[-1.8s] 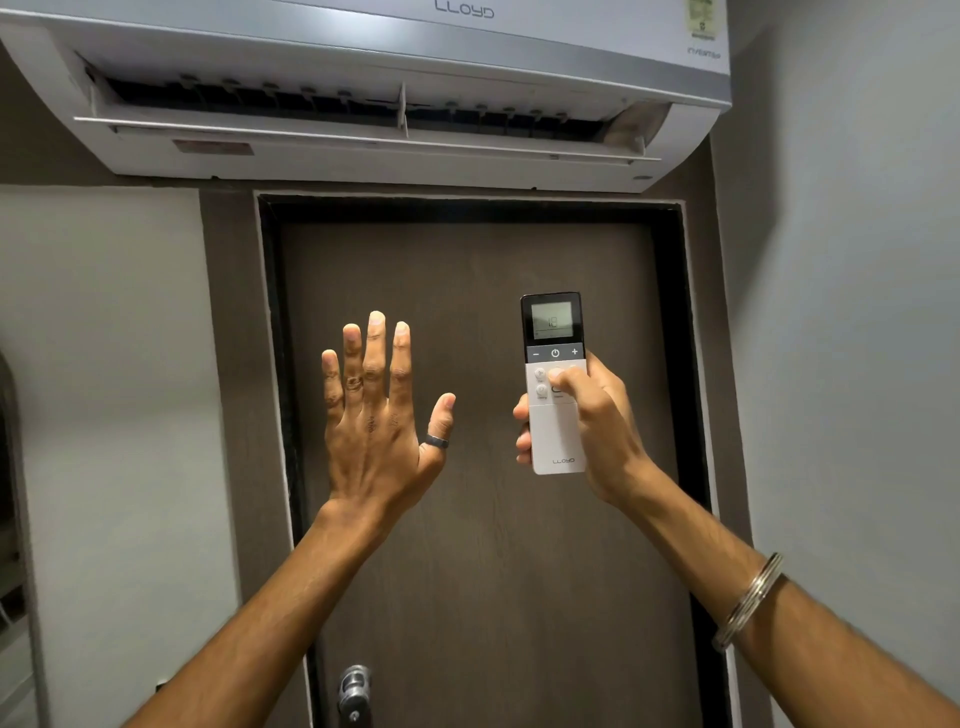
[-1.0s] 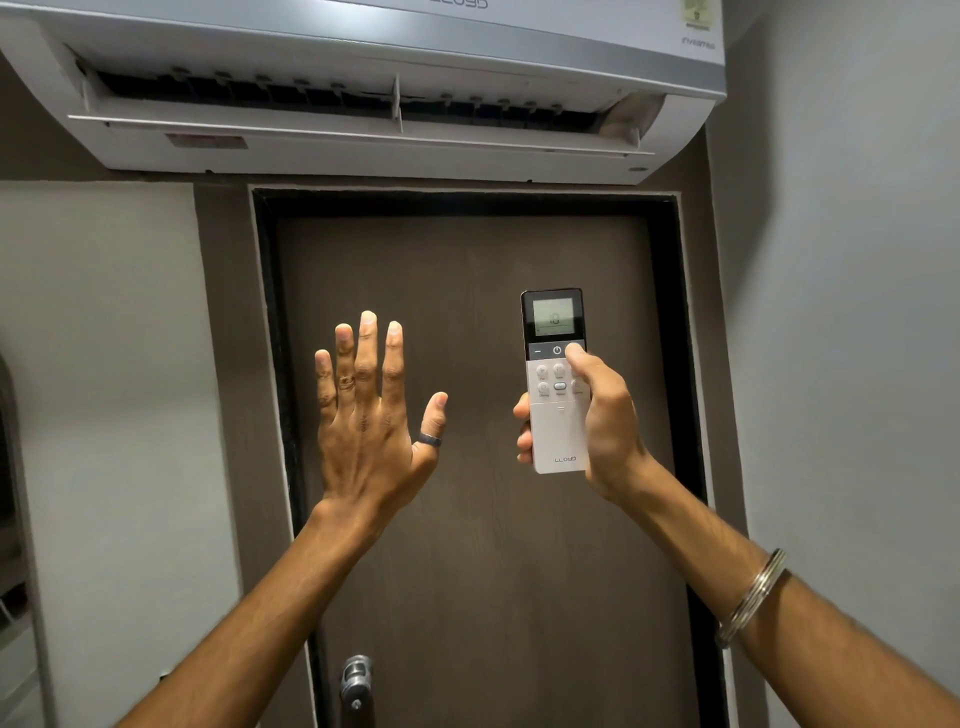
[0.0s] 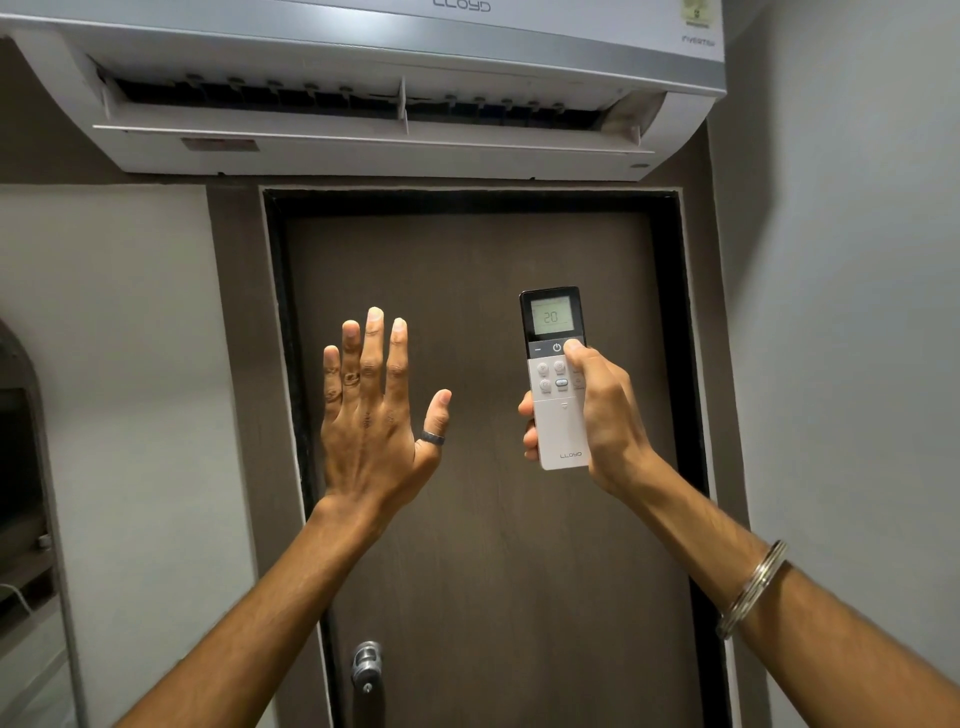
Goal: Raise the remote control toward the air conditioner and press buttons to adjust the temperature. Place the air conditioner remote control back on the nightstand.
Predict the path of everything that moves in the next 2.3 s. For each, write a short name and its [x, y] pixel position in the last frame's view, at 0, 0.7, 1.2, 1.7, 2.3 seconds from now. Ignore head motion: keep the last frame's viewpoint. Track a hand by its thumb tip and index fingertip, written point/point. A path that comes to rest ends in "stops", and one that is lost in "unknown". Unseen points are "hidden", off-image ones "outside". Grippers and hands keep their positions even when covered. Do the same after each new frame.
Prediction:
white and black air conditioner remote: [558, 378] [559, 373] [553, 374] [573, 376] outside
left hand: [439, 386]/[389, 320] [445, 384]/[391, 317] [445, 382]/[392, 317] [463, 394]/[412, 330] outside
right hand: [566, 344]/[537, 372] [569, 340]/[540, 368] [563, 340]/[531, 371] [529, 368]/[554, 365] outside

